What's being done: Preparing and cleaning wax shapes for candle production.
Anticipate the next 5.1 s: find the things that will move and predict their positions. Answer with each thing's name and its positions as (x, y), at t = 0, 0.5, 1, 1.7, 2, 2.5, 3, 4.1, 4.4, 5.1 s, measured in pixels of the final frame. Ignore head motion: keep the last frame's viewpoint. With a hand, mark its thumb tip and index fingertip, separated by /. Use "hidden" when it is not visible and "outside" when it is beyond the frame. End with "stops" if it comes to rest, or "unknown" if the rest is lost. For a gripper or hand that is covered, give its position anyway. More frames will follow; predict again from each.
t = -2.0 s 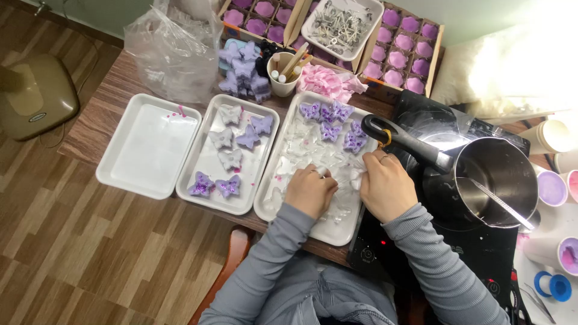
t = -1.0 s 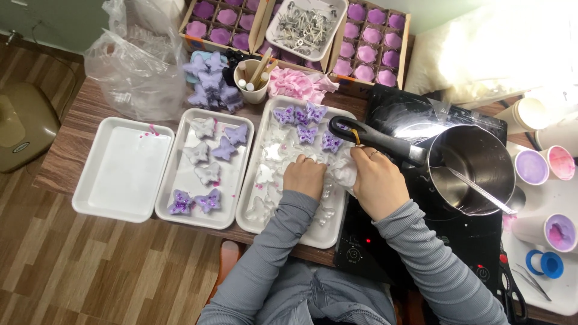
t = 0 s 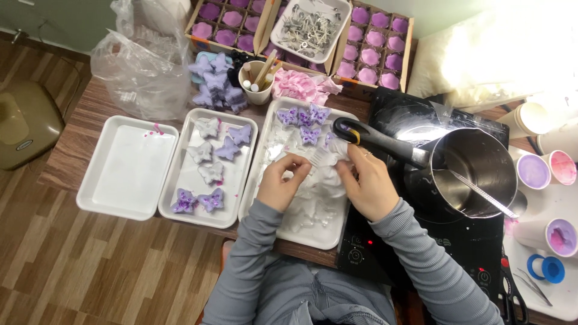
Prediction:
white paper tissue: (336, 179) (304, 187) (282, 205) (293, 215) (294, 213) (292, 221) (291, 224) (291, 213) (294, 204) (317, 196)
clear butterfly mold: (312, 162) (280, 193) (264, 205) (265, 212) (273, 210) (271, 210) (269, 209) (276, 196) stops
left hand: (309, 167)/(309, 167) (281, 194)/(293, 192) (268, 209)/(269, 210) (279, 222)/(275, 187) (288, 222)/(281, 186) (277, 223)/(291, 196) (281, 219)/(275, 185) (274, 199)/(276, 183) (276, 195)/(274, 181) (275, 206)/(268, 187)
right hand: (340, 166)/(345, 157) (304, 187)/(297, 168) (299, 214)/(283, 192) (304, 223)/(289, 199) (299, 216)/(293, 192) (296, 210)/(302, 206) (292, 220)/(286, 210) (294, 218)/(294, 207) (298, 204)/(295, 192) (318, 194)/(315, 181)

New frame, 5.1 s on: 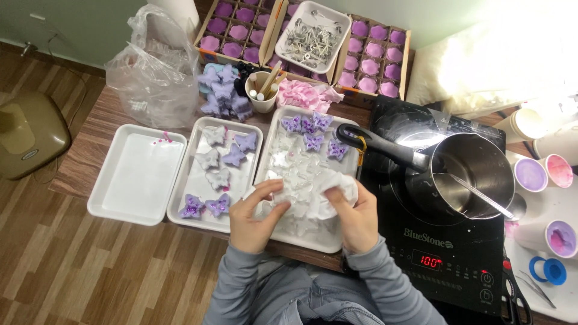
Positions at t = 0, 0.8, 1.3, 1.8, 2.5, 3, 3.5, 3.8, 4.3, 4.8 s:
white paper tissue: (327, 194) (323, 205) (353, 189) (363, 187) (360, 187) (337, 192) (325, 193) (321, 196) (328, 201) (331, 204)
clear butterfly mold: (287, 193) (300, 206) (331, 174) (345, 166) (345, 167) (333, 173) stops
clear butterfly mold: hidden hidden hidden hidden hidden hidden hidden (295, 209) (311, 211) (311, 215)
left hand: (287, 204)/(280, 185) (307, 224)/(304, 209) (330, 189)/(328, 163) (340, 170)/(349, 158) (337, 170)/(347, 162) (311, 215)/(304, 199) (303, 234)/(293, 216) (304, 218)/(295, 196) (312, 220)/(311, 193) (314, 223)/(311, 198)
right hand: (328, 192)/(325, 180) (325, 209)/(320, 197) (355, 192)/(356, 178) (364, 189)/(365, 177) (361, 191)/(362, 179) (336, 196)/(342, 180) (324, 201)/(326, 182) (322, 200)/(324, 181) (321, 204)/(321, 192) (329, 205)/(321, 197)

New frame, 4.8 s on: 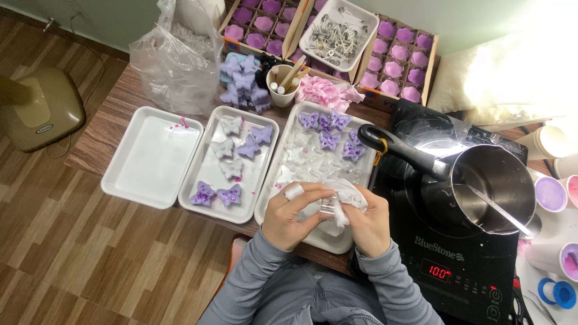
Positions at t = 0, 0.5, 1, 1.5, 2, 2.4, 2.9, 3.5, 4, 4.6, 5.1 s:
white paper tissue: (345, 200) (334, 209) (351, 201) (322, 222) (325, 221) (322, 227) (323, 229) (356, 199) (352, 200) (320, 231) (325, 219)
clear butterfly mold: (327, 208) (316, 209) (311, 195) (313, 194) (307, 195) (306, 199) (309, 201) (310, 217) (310, 218) hidden hidden
left hand: (330, 215)/(329, 190) (321, 223)/(318, 200) (310, 201)/(306, 187) (312, 198)/(307, 193) (307, 194)/(306, 193) (310, 200)/(307, 198) (311, 203)/(306, 195) (317, 225)/(316, 213) (312, 227)/(311, 216) (294, 226)/(295, 211) (297, 223)/(295, 217)
right hand: (343, 201)/(335, 191) (329, 214)/(328, 196) (350, 201)/(350, 186) (329, 228)/(321, 212) (320, 230)/(325, 207) (324, 229)/(322, 213) (325, 230)/(321, 217) (346, 204)/(350, 196) (341, 201)/(345, 194) (331, 227)/(316, 211) (331, 216)/(329, 198)

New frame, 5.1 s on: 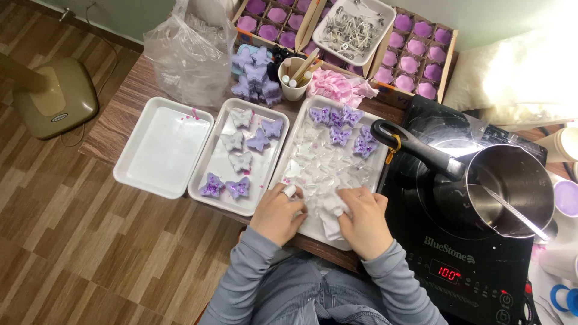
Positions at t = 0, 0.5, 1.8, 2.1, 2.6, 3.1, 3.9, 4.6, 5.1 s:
white paper tissue: (332, 215) (350, 198) (345, 210) (356, 206) (353, 204) (347, 193) (343, 213) (367, 195) (364, 193)
clear butterfly mold: (307, 208) (328, 192) (326, 193) (324, 191) (335, 194) (323, 200) (324, 210) (300, 211) (306, 213)
left hand: (304, 218)/(302, 212) (330, 205)/(333, 181) (329, 207)/(330, 183) (328, 202)/(326, 180) (331, 201)/(333, 178) (332, 219)/(318, 178) (327, 231)/(325, 196) (301, 222)/(306, 200) (309, 224)/(310, 199)
right hand: (339, 212)/(338, 194) (344, 199)/(342, 179) (329, 218)/(334, 202) (338, 210)/(349, 194) (336, 209)/(345, 191) (352, 211)/(341, 183) (342, 215)/(332, 203) (357, 195)/(355, 186) (353, 196)/(353, 187)

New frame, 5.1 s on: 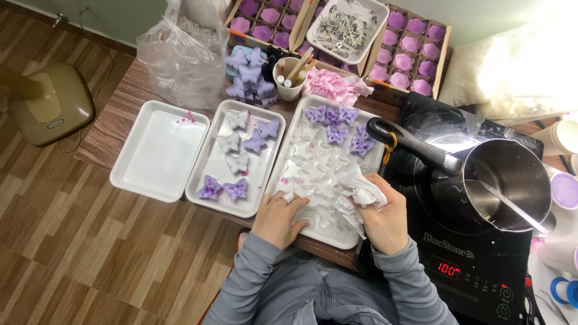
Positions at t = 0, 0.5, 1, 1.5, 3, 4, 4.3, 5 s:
white paper tissue: (359, 192) (357, 192) (356, 194) (344, 194) (349, 208) (341, 214) (343, 218) (333, 225)
clear butterfly mold: hidden hidden (298, 184) (321, 194) (326, 197) (319, 211) (317, 210) (314, 206)
left hand: (306, 224)/(307, 200) (303, 212)/(302, 199) (302, 191)/(299, 189) (325, 195)/(321, 189) (331, 208)/(331, 179) (325, 232)/(325, 199) (321, 231)/(324, 200) (316, 219)/(320, 199)
right hand: (349, 196)/(348, 186) (348, 197)/(347, 185) (347, 198)/(346, 187) (337, 201)/(336, 180) (343, 209)/(342, 198) (332, 218)/(332, 205) (339, 219)/(334, 204) (327, 227)/(324, 214)

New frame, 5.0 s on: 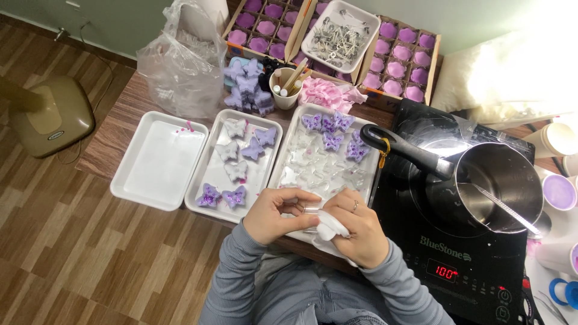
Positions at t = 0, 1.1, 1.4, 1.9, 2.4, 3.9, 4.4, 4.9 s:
white paper tissue: (331, 227) (351, 219) (347, 203) (326, 211) (334, 216) (340, 211) (365, 185) (360, 186)
clear butterfly mold: (312, 209) (312, 191) (318, 197) (314, 196) (312, 195) hidden (302, 195) (294, 194)
left hand: (314, 222)/(318, 202) (313, 201)/(315, 181) (325, 212)/(323, 187) (317, 207)/(318, 186) (312, 206)/(317, 186) (318, 213)/(329, 189) (311, 206)/(298, 180) (297, 205)/(295, 183)
right hand: (325, 229)/(322, 217) (338, 208)/(339, 203) (338, 195)/(352, 183) (324, 224)/(322, 206) (339, 214)/(336, 199) (335, 213)/(331, 201) (359, 191)/(359, 177) (356, 191)/(354, 181)

